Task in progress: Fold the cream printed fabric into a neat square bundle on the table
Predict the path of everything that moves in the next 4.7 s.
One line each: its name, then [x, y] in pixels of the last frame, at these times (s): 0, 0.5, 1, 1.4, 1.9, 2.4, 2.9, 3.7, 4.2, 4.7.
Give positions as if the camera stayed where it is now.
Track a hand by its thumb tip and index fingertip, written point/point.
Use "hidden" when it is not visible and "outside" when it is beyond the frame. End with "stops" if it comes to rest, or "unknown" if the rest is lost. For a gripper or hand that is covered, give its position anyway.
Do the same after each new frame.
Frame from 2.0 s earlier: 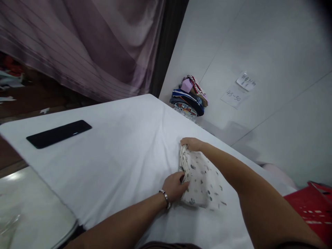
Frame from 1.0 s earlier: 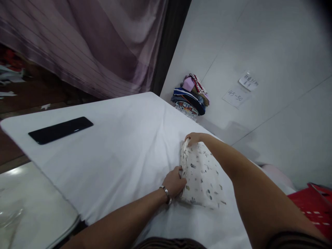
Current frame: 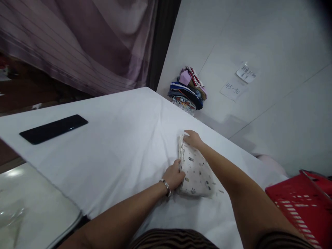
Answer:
left hand: [181, 173]/[180, 161] [181, 173]/[181, 161] [181, 174]/[181, 161] [182, 174]/[181, 161] [182, 173]/[181, 161] [182, 172]/[181, 161] [182, 172]/[181, 160] [181, 172]/[180, 160] [185, 158]/[181, 160] [187, 156]/[181, 158]
right hand: [185, 140]/[184, 132] [184, 140]/[185, 144] [185, 142]/[185, 146] [183, 141]/[183, 144] [185, 146]/[181, 142] [182, 145]/[180, 142] [182, 145]/[181, 139] [210, 178]/[210, 169] [220, 180]/[219, 173] [218, 182]/[217, 174]

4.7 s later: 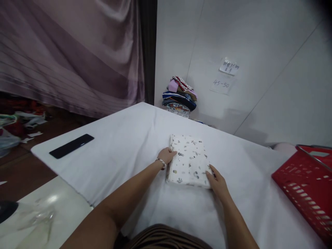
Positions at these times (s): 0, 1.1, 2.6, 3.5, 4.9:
cream printed fabric: [189, 159] [192, 163] [191, 161] [190, 161] [200, 159]
left hand: [176, 152]/[171, 155] [179, 142]/[174, 136] [175, 136]/[174, 138] [176, 138]/[173, 139] [181, 158]/[182, 158]
right hand: [207, 172]/[209, 165] [207, 178]/[213, 165] [207, 174]/[209, 165] [207, 158]/[212, 154] [192, 156]/[190, 155]

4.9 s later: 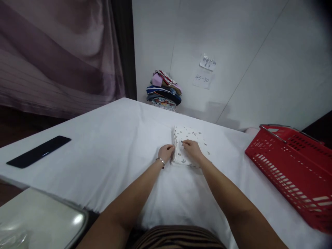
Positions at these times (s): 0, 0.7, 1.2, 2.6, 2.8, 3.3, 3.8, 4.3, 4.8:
left hand: [174, 148]/[175, 148] [175, 149]/[177, 147] [175, 149]/[177, 147] [175, 149]/[177, 148] [175, 148]/[177, 148] [178, 150]/[176, 151] [178, 152]/[175, 155] [179, 153]/[175, 156] [174, 129]/[171, 130]
right hand: [184, 144]/[181, 144] [179, 141]/[178, 142] [178, 142]/[176, 141] [178, 141]/[176, 139] [178, 141]/[177, 140] [176, 136]/[177, 136] [178, 137]/[178, 140] [178, 135]/[178, 137] [209, 155]/[212, 155]

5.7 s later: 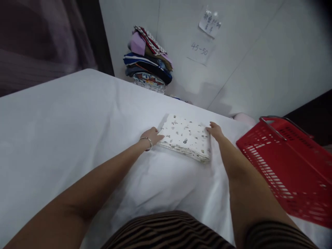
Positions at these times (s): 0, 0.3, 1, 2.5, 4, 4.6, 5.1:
left hand: [164, 135]/[158, 131] [165, 137]/[163, 130] [159, 142]/[167, 138] [160, 141]/[160, 139] [160, 143]/[165, 143] [175, 147]/[177, 144] [176, 147]/[179, 144]
right hand: [207, 128]/[211, 123] [215, 142]/[213, 140] [208, 162]/[204, 155] [202, 161]/[198, 154] [204, 161]/[198, 156] [190, 153]/[189, 148] [190, 151]/[188, 147]

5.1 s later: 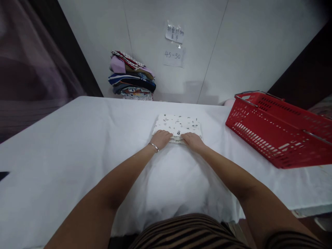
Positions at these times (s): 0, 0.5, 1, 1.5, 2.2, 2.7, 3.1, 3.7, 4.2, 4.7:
left hand: [170, 139]/[173, 137] [172, 141]/[173, 137] [172, 139]/[171, 137] [171, 140]/[172, 137] [169, 138]/[171, 136] [167, 139]/[172, 138] [167, 141]/[171, 138] [159, 138]/[167, 137] [154, 139]/[163, 136] [158, 140]/[165, 135]
right hand: [183, 140]/[181, 137] [182, 143]/[180, 138] [183, 141]/[181, 138] [184, 141]/[181, 137] [185, 140]/[181, 136] [184, 143]/[179, 138] [184, 143]/[179, 138] [186, 143]/[179, 138] [189, 144]/[182, 138] [189, 145]/[183, 139]

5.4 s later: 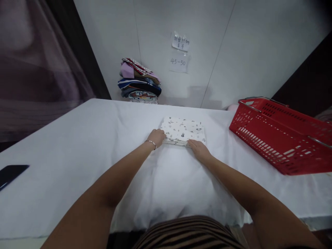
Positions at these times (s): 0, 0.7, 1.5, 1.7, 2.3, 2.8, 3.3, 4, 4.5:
cream printed fabric: [183, 131] [182, 131] [182, 131] [182, 131] [181, 131] [182, 131] [182, 133] [189, 140] [193, 140]
left hand: [162, 138]/[164, 139] [161, 140]/[163, 141] [162, 141]/[172, 138] [162, 141]/[172, 138] [163, 141]/[172, 139] [164, 134]/[164, 138] [160, 136]/[157, 134] [182, 155]/[176, 154] [170, 142]/[170, 141]
right hand: [193, 147]/[187, 142] [193, 147]/[187, 142] [201, 150]/[196, 143] [203, 149]/[200, 141] [201, 141]/[204, 147] [199, 143]/[203, 148] [201, 145]/[204, 147] [204, 139]/[203, 133] [184, 152]/[183, 143]

